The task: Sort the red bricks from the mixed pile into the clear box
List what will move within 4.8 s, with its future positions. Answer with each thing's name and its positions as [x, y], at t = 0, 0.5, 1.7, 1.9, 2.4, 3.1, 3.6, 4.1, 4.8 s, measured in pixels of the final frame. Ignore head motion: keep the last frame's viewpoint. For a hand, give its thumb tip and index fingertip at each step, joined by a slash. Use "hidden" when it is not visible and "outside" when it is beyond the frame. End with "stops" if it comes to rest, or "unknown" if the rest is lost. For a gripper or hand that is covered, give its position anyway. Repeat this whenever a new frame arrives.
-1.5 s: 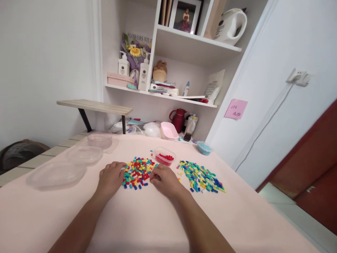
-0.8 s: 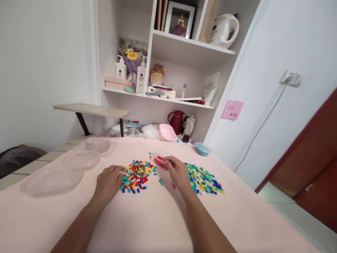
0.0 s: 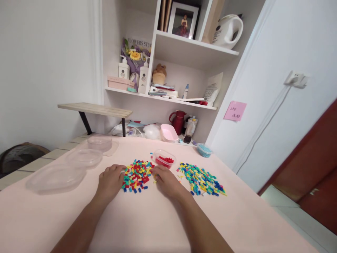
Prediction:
right hand: [158, 177]/[150, 173] [157, 176]/[150, 173] [162, 181]/[156, 180] [165, 179]/[158, 177] [165, 182]/[158, 181] [175, 157]/[172, 154] [152, 180]/[144, 179] [154, 181]/[144, 184] [150, 192]/[148, 188]

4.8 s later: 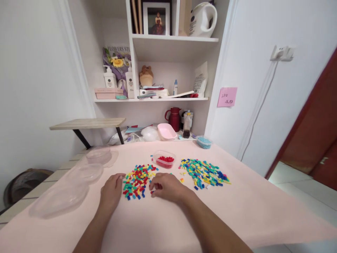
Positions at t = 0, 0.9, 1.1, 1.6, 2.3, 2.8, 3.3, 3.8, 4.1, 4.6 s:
red brick: hidden [156, 185] [156, 184] [168, 159] hidden hidden hidden hidden hidden hidden
red brick: hidden [152, 187] [152, 187] [152, 187] [152, 187] [155, 187] [169, 158] hidden hidden hidden
right hand: [154, 196]/[151, 192] [161, 184]/[157, 185] [160, 185]/[157, 185] [167, 158]/[165, 156] [157, 186]/[148, 185] [160, 188]/[155, 188] [169, 158]/[167, 156] [157, 183]/[153, 185] [155, 193]/[149, 195] [171, 157]/[170, 151]

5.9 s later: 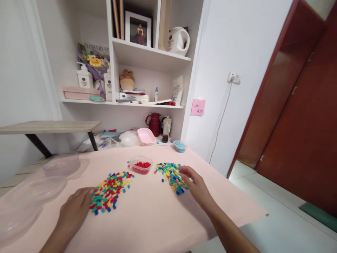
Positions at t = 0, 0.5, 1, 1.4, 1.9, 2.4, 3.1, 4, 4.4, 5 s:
left hand: [91, 190]/[96, 191] [88, 195]/[95, 189] [120, 222]/[121, 201] [115, 220]/[119, 199] [107, 241]/[114, 222] [80, 194]/[93, 184] [76, 197]/[87, 191] [81, 198]/[91, 195] [81, 199]/[91, 196] [83, 196]/[91, 195]
right hand: [182, 175]/[177, 170] [187, 209]/[182, 207] [187, 208]/[181, 206] [187, 207]/[181, 206] [188, 207]/[181, 206] [148, 193]/[139, 193] [138, 182]/[131, 184] [135, 188]/[129, 183] [136, 191]/[126, 188] [137, 190]/[133, 190]

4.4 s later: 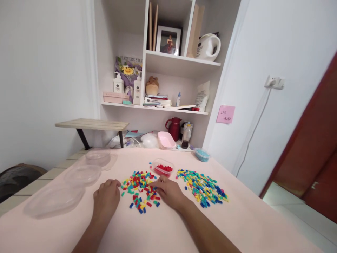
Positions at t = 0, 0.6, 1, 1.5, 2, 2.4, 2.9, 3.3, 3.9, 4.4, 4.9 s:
red brick: hidden [156, 188] [167, 169] hidden hidden hidden hidden hidden hidden hidden hidden
right hand: [160, 190]/[150, 185] [161, 190]/[157, 189] [168, 171]/[167, 171] [168, 173]/[165, 175] [161, 190]/[155, 191] [162, 189]/[155, 185] [163, 192]/[158, 191] [166, 193]/[161, 195] [163, 189]/[161, 190] [174, 169]/[171, 167] [163, 200]/[160, 197]

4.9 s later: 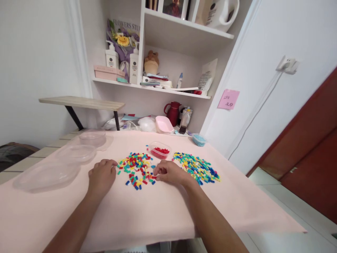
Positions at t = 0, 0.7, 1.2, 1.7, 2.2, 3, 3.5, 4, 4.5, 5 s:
red brick: [154, 178] [165, 151] hidden hidden hidden hidden hidden hidden hidden hidden
red brick: hidden hidden hidden hidden hidden hidden hidden [149, 178] [149, 178] [168, 149]
right hand: [157, 179]/[155, 176] [166, 152]/[164, 153] [162, 157]/[159, 159] [161, 166]/[153, 169] [164, 170]/[157, 174] [155, 166]/[151, 166] [171, 150]/[167, 147] [154, 181]/[151, 179] [152, 178]/[149, 179] [168, 149]/[166, 149]

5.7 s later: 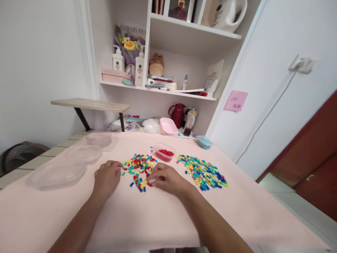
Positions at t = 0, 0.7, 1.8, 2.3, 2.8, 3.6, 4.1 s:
right hand: [151, 186]/[147, 182] [155, 181]/[152, 178] [158, 170]/[154, 159] [156, 171]/[152, 164] [154, 178]/[149, 170] [156, 174]/[156, 172] [158, 170]/[151, 167]

